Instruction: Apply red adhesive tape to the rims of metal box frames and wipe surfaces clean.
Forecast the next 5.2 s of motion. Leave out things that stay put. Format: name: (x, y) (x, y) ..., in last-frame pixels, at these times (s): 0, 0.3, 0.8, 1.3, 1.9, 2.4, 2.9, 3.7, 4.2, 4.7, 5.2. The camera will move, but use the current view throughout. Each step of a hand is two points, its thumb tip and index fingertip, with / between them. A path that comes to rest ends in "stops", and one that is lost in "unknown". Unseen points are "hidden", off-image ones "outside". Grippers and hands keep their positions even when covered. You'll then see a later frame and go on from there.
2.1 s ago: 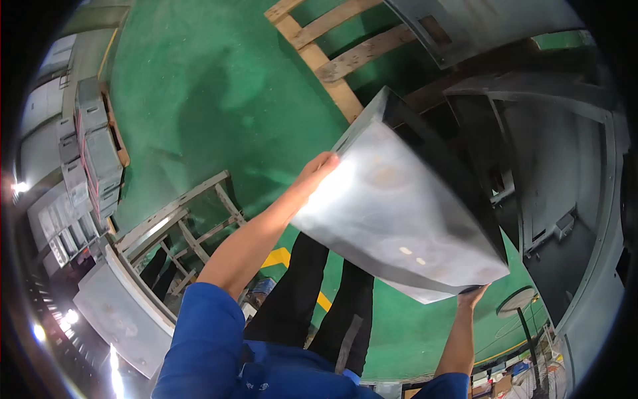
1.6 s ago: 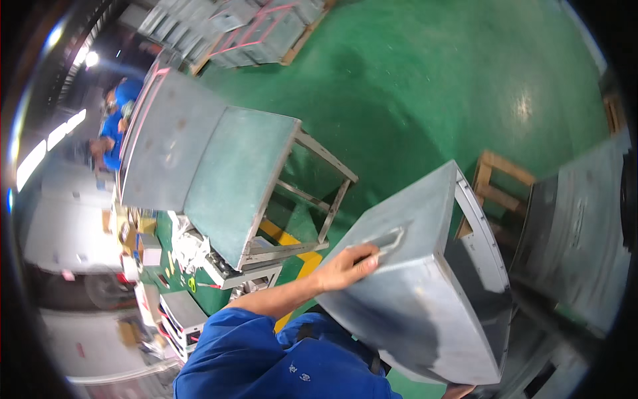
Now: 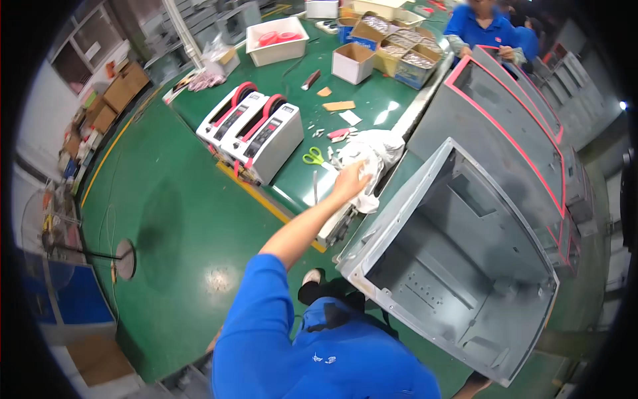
gray metal box frame: (454, 261) (461, 274) (455, 269) (455, 269) (455, 269) (477, 264) (478, 268) (462, 261) stops
white cloth rag: (373, 160) (378, 169) (486, 150) (444, 165) (404, 188) (461, 172) (534, 296) (460, 353) (421, 241) (458, 303) outside
left hand: (369, 175)/(363, 161) (373, 154)/(378, 148) (470, 192)/(491, 166) (389, 301)/(400, 287) (398, 280)/(416, 250) (396, 251)/(407, 226) (393, 248)/(402, 224) (394, 254)/(413, 229) (339, 223)/(363, 198) (322, 206)/(337, 192) (317, 195)/(330, 178)
right hand: (493, 360)/(503, 356) (499, 392)/(508, 390) (471, 166)/(504, 131) (440, 145)/(448, 130) (400, 204)/(402, 179) (480, 176)/(490, 159) (544, 305)/(554, 296) (444, 361)/(467, 361) (374, 248)/(389, 236) (438, 320)/(455, 307) unknown

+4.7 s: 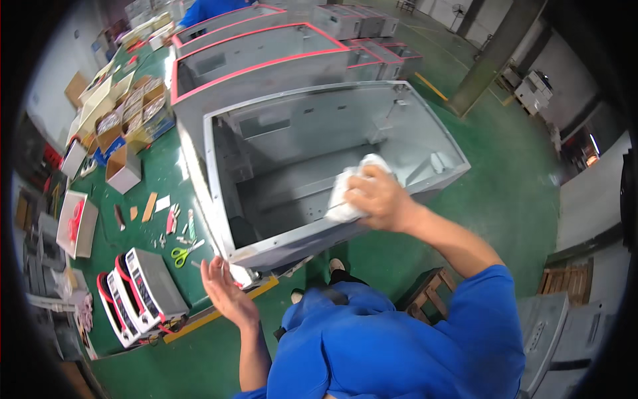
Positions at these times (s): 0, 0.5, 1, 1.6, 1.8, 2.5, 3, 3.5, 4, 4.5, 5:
gray metal box frame: (324, 175) (324, 175) (324, 175) (324, 175) (324, 175) (322, 161) (311, 155) stops
white cloth rag: (354, 190) (508, 144) (405, 254) (205, 276) (171, 239) (182, 217) stops
red adhesive tape strip: hidden hidden hidden hidden hidden hidden hidden hidden (156, 341) (186, 351) (304, 330)
left hand: (209, 282)/(204, 262) (197, 282)/(188, 263) (333, 294)/(328, 273) (202, 281)/(179, 271) (165, 239)/(143, 232) (234, 254)/(231, 239) (232, 262)/(236, 250) (284, 309)/(277, 302) (154, 341)/(151, 342) (192, 364)/(194, 368) (306, 332)/(301, 330)
right hand: (360, 215)/(351, 197) (547, 157)/(550, 165) (415, 245)/(423, 235) (324, 281)/(321, 271) (339, 271)/(336, 266) (461, 185)/(454, 180) (436, 154)/(436, 153) (365, 210)/(365, 207) (332, 288)/(330, 288) (320, 295)/(320, 296) (309, 333)/(300, 326)

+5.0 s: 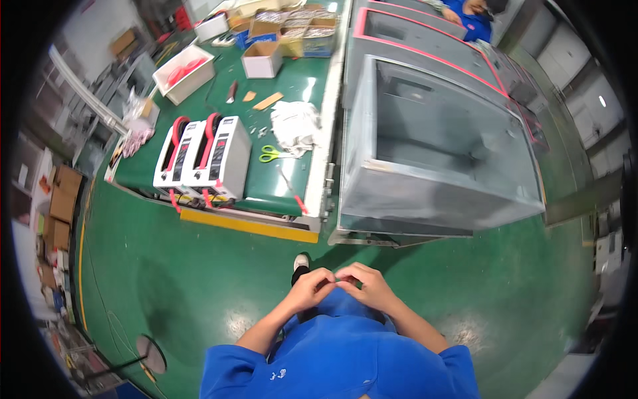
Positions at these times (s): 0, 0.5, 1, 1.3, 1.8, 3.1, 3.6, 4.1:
red adhesive tape strip: (336, 281) (443, 283) (495, 212) (497, 187) (494, 185) (491, 171) (469, 197) (484, 197)
left hand: (335, 285)/(332, 280) (357, 286)/(358, 279) (334, 172)/(335, 167) (332, 148)/(333, 147) (330, 148)/(329, 143) (277, 122)/(278, 112) (250, 164)/(252, 151) (300, 153)/(297, 153)
right hand: (341, 285)/(339, 274) (508, 277)/(509, 272) (555, 226)/(555, 226) (552, 204)/(552, 204) (545, 199)/(545, 202) (553, 188)/(550, 191) (549, 199)/(547, 199) (540, 204)/(537, 206)

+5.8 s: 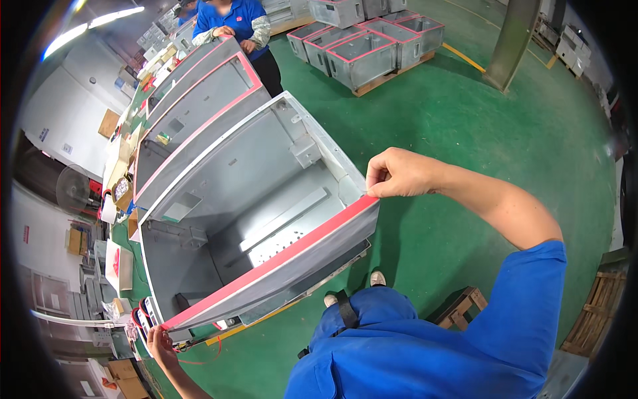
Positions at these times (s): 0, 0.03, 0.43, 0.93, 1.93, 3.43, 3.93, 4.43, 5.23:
red adhesive tape strip: (274, 262) (274, 263) (274, 264) (266, 271) (259, 275) (231, 290) (224, 293) (221, 295) (213, 299)
left hand: (156, 327)/(156, 328) (156, 327)/(156, 328) (156, 327)/(156, 328) (159, 327)/(159, 329) (165, 326)/(164, 329) (168, 323)/(166, 325) (168, 323)/(167, 326) (168, 323)/(168, 326) (170, 321)/(170, 322)
right hand: (373, 195)/(377, 192) (374, 195)/(377, 192) (375, 193)/(376, 187) (377, 187)/(377, 182) (382, 183)/(385, 180) (316, 260)/(291, 240) (287, 279)/(262, 258) (257, 299)/(227, 282) (256, 294)/(228, 279)

